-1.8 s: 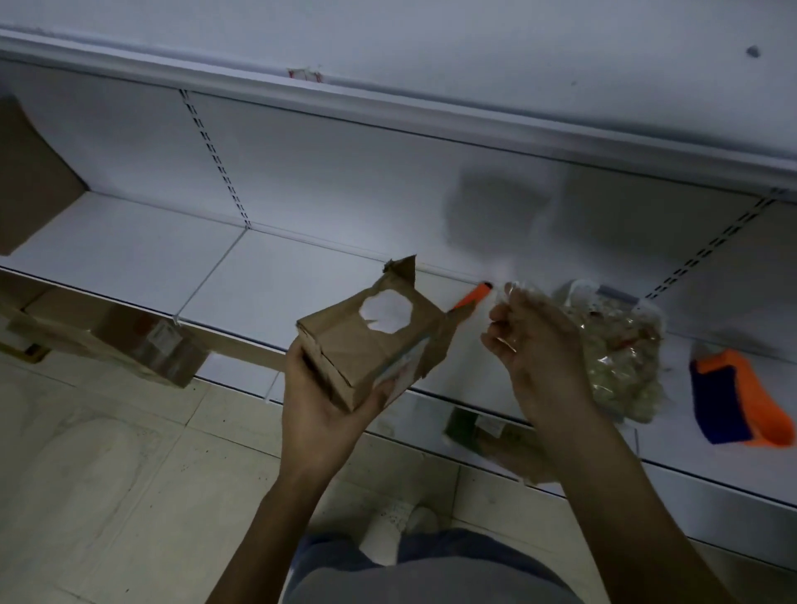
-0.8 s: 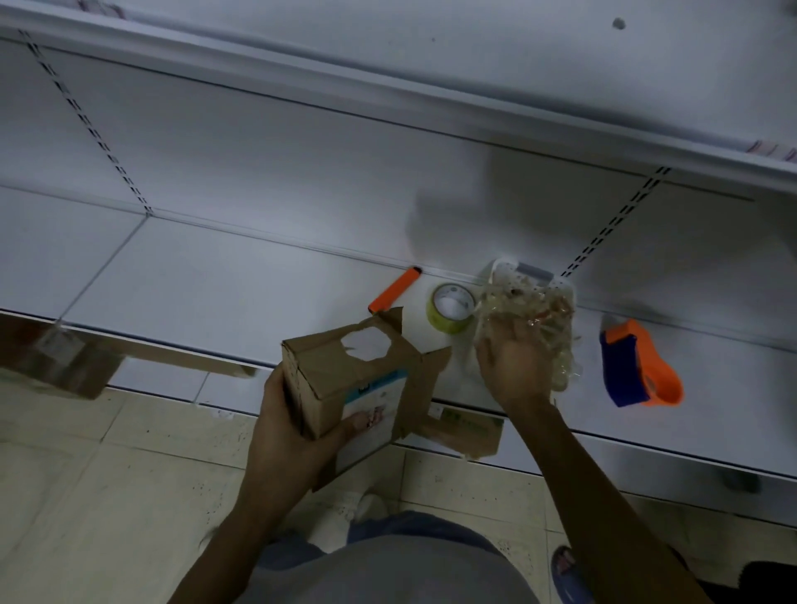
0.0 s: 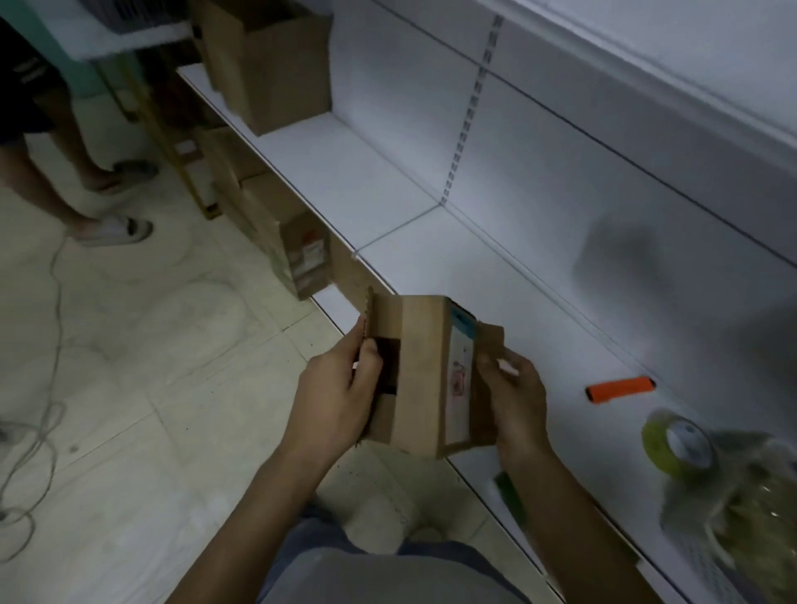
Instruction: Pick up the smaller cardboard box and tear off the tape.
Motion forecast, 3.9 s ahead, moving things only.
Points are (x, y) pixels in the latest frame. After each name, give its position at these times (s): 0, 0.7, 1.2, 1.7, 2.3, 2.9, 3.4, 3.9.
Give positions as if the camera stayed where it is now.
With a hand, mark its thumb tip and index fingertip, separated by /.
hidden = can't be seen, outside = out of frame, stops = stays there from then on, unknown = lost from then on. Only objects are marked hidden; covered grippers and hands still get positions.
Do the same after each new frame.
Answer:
small cardboard box with blue and white label: (430, 374) (212, 282) (220, 279) (270, 235) (239, 265) (136, 169) outside outside
left hand: (374, 335)/(395, 345) (167, 274)/(161, 232) (151, 265)/(173, 241) (199, 284)/(205, 241) (186, 256)/(201, 255) (114, 203)/(141, 190) outside outside
right hand: (479, 351)/(491, 342) (263, 275)/(246, 294) (252, 283)/(262, 251) (286, 256)/(310, 244) (313, 273)/(311, 272) (186, 161)/(192, 162) outside outside

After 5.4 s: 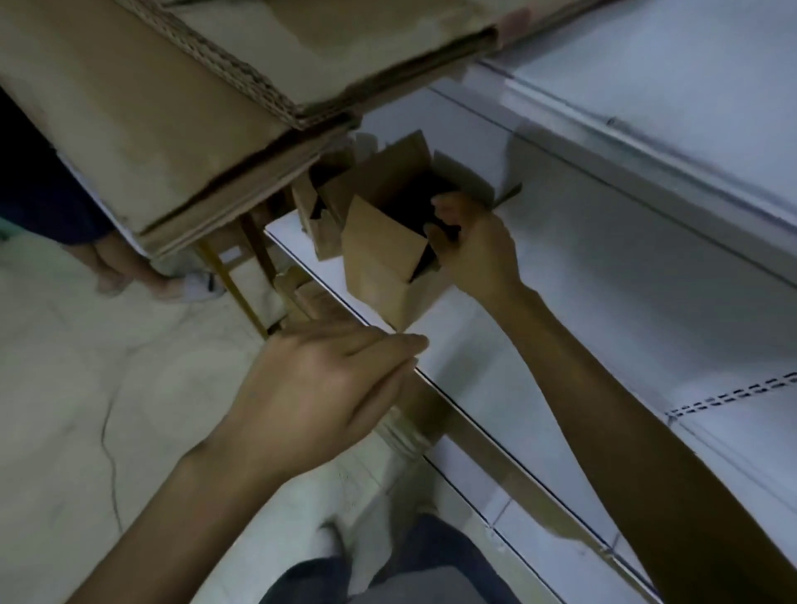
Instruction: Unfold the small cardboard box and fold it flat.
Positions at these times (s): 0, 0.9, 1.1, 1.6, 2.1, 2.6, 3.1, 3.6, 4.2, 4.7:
larger plain cardboard box: (398, 237) (446, 396) (484, 584) outside (500, 602) outside outside (284, 597) outside outside
left hand: (402, 351)/(417, 334) (411, 509)/(398, 426) outside/(349, 507) outside outside unknown
right hand: (426, 223)/(435, 201) (541, 404)/(549, 418) outside/(533, 594) outside outside outside outside outside outside outside

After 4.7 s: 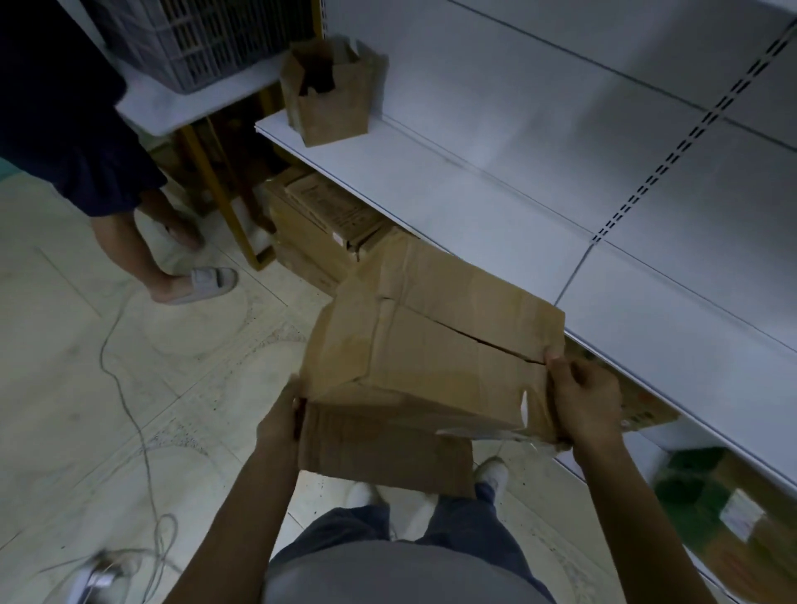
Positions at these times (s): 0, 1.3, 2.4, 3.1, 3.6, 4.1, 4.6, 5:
larger plain cardboard box: (423, 361) (442, 405) outside outside outside outside outside outside
long strip of clear tape: (545, 405) (527, 383) outside outside outside outside outside outside
left hand: (304, 375)/(310, 391) (446, 389)/(444, 319) outside outside outside outside outside outside
right hand: (555, 347)/(551, 389) (541, 364)/(521, 368) outside outside outside outside outside outside

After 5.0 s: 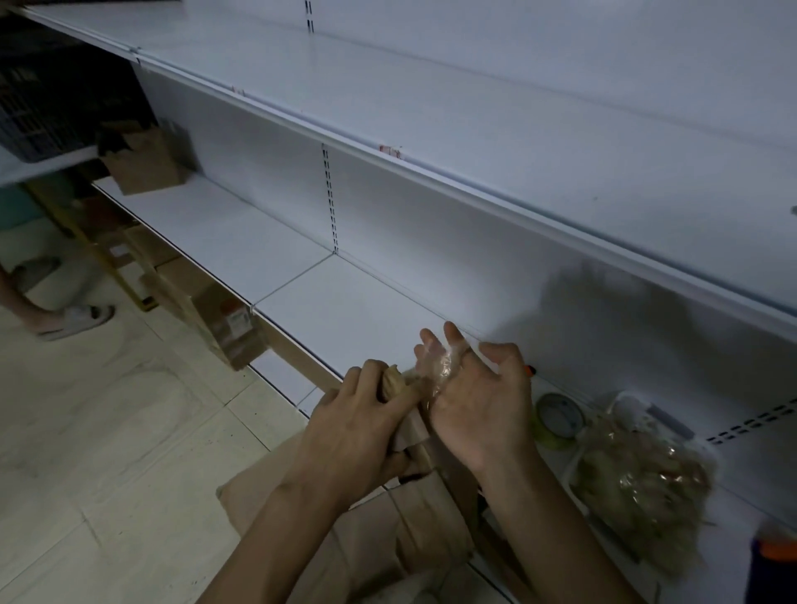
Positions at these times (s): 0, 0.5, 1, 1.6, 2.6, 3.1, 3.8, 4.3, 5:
larger plain cardboard box: (392, 517) (399, 509) (464, 534) (430, 520) outside outside outside outside outside
long strip of clear tape: (438, 370) (414, 411) (637, 446) (653, 477) hidden hidden hidden hidden hidden
left hand: (412, 469)/(420, 385) (403, 491)/(398, 415) (456, 530)/(452, 406) (411, 502)/(411, 395) outside unknown
right hand: (463, 333)/(436, 321) (508, 365)/(517, 334) (623, 433)/(623, 430) (667, 477)/(662, 466) outside outside outside outside (166, 31)/(132, 2)

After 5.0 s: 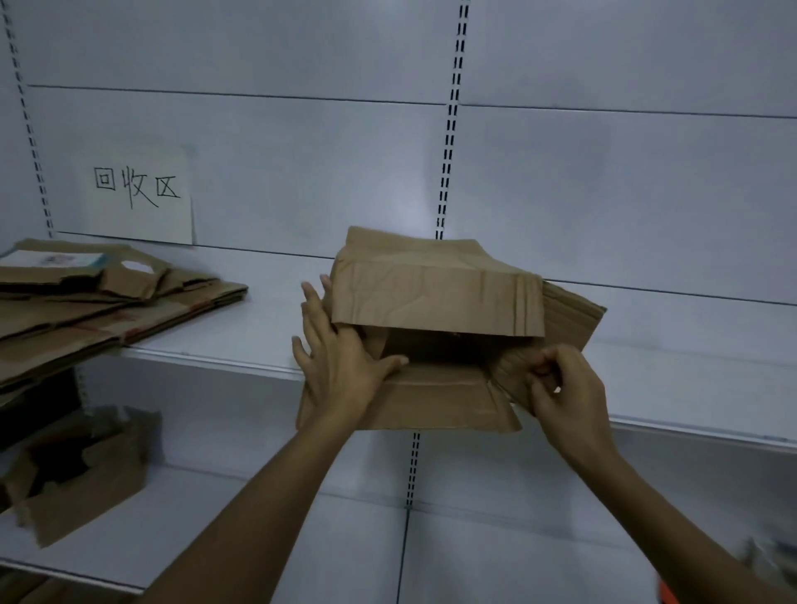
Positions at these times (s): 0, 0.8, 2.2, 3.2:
larger plain cardboard box: (436, 330) (465, 371) (324, 246) (78, 280)
left hand: (409, 353)/(317, 276) (364, 399)/(397, 367) (140, 223)/(12, 192) (6, 286)/outside
right hand: (534, 380)/(530, 368) (600, 382)/(597, 406) (406, 276)/(413, 262) (47, 259)/(84, 249)

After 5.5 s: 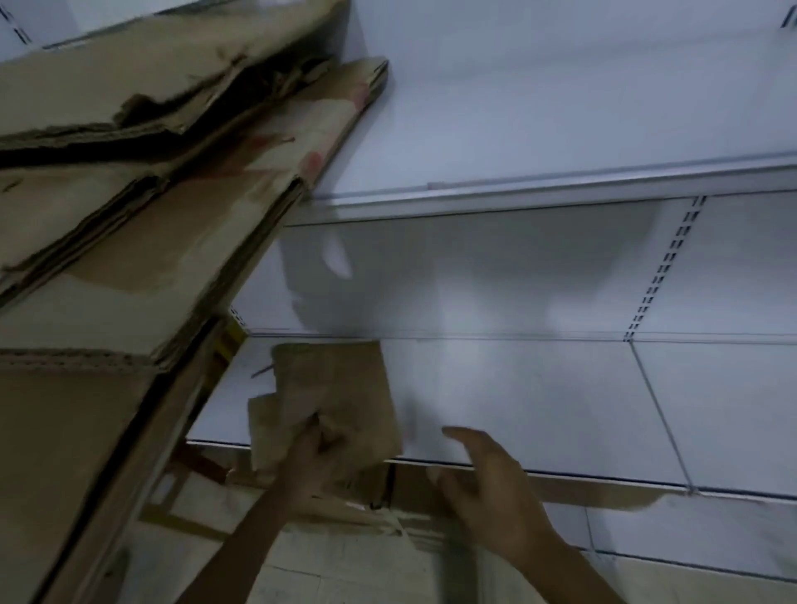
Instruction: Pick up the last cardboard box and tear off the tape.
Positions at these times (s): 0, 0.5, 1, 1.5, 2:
left hand: (351, 437)/(342, 434) outside/(733, 594) unknown
right hand: (426, 466)/(435, 422) outside outside outside unknown

